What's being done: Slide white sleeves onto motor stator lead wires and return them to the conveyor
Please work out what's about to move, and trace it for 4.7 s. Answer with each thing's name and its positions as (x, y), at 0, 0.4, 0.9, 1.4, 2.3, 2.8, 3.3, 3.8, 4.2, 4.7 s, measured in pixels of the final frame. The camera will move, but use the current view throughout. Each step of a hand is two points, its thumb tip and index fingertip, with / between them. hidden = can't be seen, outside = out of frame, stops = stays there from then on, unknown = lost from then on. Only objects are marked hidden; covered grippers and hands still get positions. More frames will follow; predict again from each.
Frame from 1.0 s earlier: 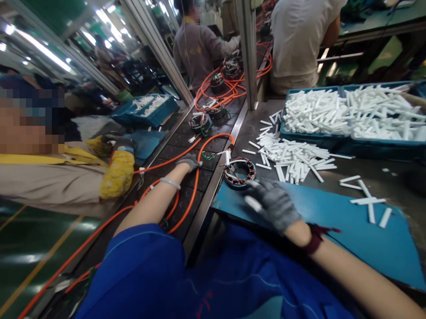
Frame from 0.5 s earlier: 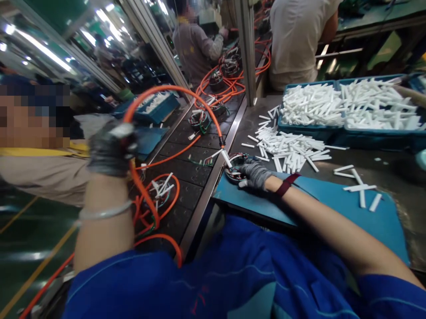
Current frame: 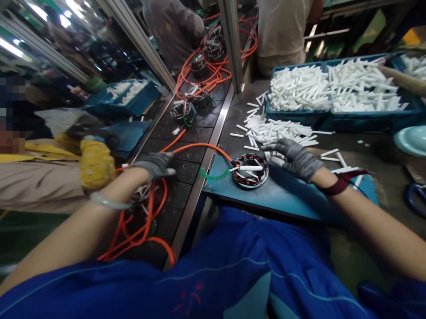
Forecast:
motor stator with orange cable: (250, 171) (251, 169) (249, 170) (245, 171) (247, 173) (249, 174) (248, 172) (256, 168) (256, 168) (258, 165)
left hand: (188, 163)/(175, 157) (252, 175)/(260, 164) (248, 162)/(244, 168) (242, 159)/(246, 159) (243, 164)/(238, 173) (255, 174)/(247, 171) (231, 179)/(238, 169) (247, 185)/(245, 166) (246, 182)/(251, 171) (251, 177)/(258, 168)
right hand: (269, 158)/(260, 152) (264, 171)/(261, 165) (261, 173)/(264, 174) (255, 166)/(244, 157) (245, 169)/(243, 167) (261, 170)/(259, 166) (251, 186)/(246, 182) (278, 174)/(278, 163) (273, 168)/(267, 168) (269, 180)/(270, 171)

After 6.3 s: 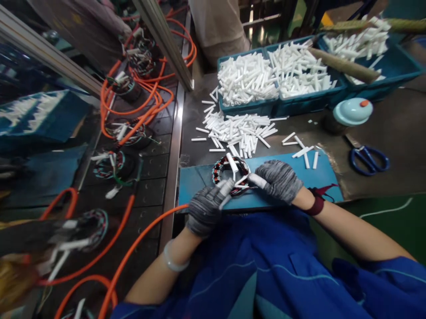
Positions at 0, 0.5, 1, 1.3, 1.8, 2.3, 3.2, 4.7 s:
motor stator with orange cable: (231, 175) (236, 176) (239, 175) (239, 174) (236, 175) (235, 179) (230, 175) (73, 247)
white sleeve: (302, 152) (299, 152) (278, 174) (260, 178) (252, 180) (257, 171) (249, 164) hidden
white sleeve: (300, 143) (300, 143) (300, 143) (300, 143) (300, 143) (293, 146) (251, 182) hidden
left hand: (226, 192)/(231, 180) (229, 197)/(233, 184) (228, 196)/(239, 189) (227, 194)/(241, 187) (228, 194)/(244, 184) (240, 194)/(244, 181) (238, 190)/(242, 178) (127, 200)/(107, 195)
right hand: (247, 175)/(257, 182) (291, 143)/(298, 142) (277, 174)/(273, 169) (265, 183)/(257, 177) (252, 180)/(256, 184) (287, 148)/(296, 150) (251, 180)/(245, 184) (262, 181)/(258, 180)

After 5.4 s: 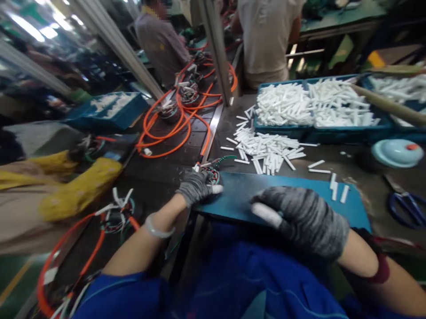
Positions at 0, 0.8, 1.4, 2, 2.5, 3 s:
motor stator with orange cable: (209, 178) (250, 190) (235, 191) (239, 193) (243, 191) (251, 198)
left hand: (222, 188)/(212, 179) (223, 169)/(228, 168) (224, 188)/(229, 172) (243, 197)/(246, 192) (246, 196)/(241, 201) (269, 189)/(255, 189)
right hand: (255, 211)/(252, 204) (242, 216)/(234, 197) (265, 195)/(253, 181) (254, 196)/(249, 192) (250, 193)/(246, 191) (265, 188)/(262, 183)

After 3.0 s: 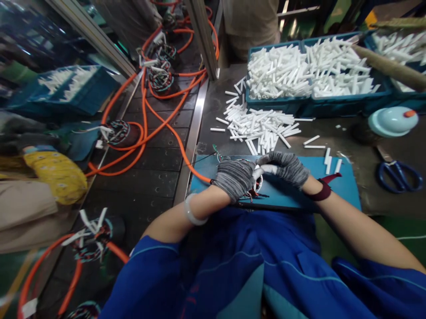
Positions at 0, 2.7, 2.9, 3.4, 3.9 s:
motor stator with orange cable: (248, 181) (248, 170) stops
white sleeve: (315, 147) (260, 177) (268, 174) stops
white sleeve: (311, 140) (311, 140) (308, 142) (280, 189) (257, 192)
left hand: (263, 170)/(248, 170) (235, 192)/(247, 181) (237, 192)/(246, 183) (241, 191)/(248, 186) (245, 192)/(248, 187)
right hand: (260, 169)/(256, 164) (264, 172)/(256, 171) (293, 145)/(289, 142) (275, 192)/(272, 186) (258, 194)/(253, 191)

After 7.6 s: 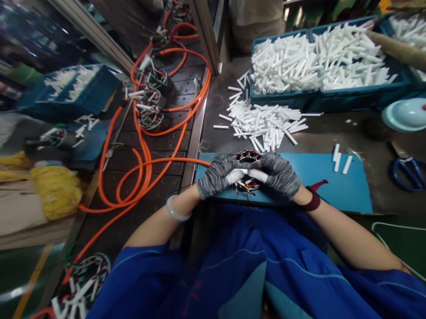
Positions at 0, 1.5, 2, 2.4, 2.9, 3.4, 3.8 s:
motor stator with orange cable: (247, 172) (245, 166) (243, 165) (242, 164) (240, 164) (240, 165) (237, 169)
white sleeve: (337, 162) (338, 156) (275, 173) (258, 176) (252, 177) (254, 173) (262, 169)
left hand: (242, 172)/(244, 170) (231, 188)/(233, 159) (227, 185)/(241, 177) (227, 183)/(241, 176) (225, 183)/(241, 177) (229, 184)/(242, 175) (238, 189)/(244, 176)
right hand: (250, 172)/(247, 168) (329, 160)/(336, 161) (276, 179)/(268, 171) (263, 177)/(254, 178) (262, 168)/(257, 197) (247, 171)/(246, 168) (336, 171)/(341, 162)

